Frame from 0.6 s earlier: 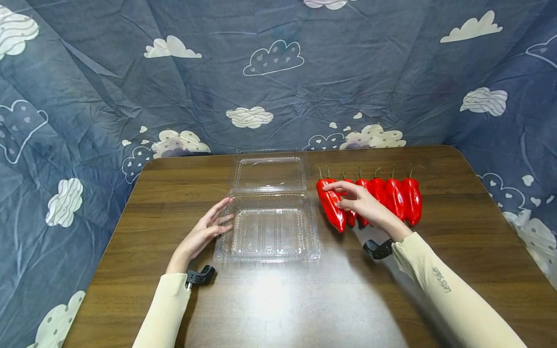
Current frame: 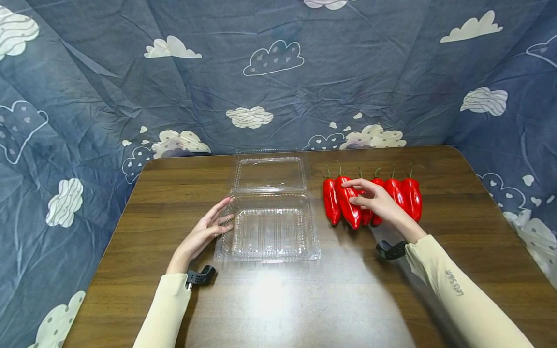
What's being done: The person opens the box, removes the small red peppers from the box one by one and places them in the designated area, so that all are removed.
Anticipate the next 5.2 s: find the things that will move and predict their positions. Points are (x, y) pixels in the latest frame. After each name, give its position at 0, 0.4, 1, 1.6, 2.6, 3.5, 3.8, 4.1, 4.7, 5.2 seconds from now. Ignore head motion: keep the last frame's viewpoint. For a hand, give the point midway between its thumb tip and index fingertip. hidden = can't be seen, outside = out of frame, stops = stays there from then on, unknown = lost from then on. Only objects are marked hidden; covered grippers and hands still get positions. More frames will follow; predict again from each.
red pepper: (348, 202) (358, 200) (369, 200) (387, 197) (422, 196) (437, 195) (438, 197) (432, 199) stops
right hand: (353, 192) (362, 190) (373, 189) (392, 184) (426, 181) (442, 183) (442, 185) (438, 186) stops

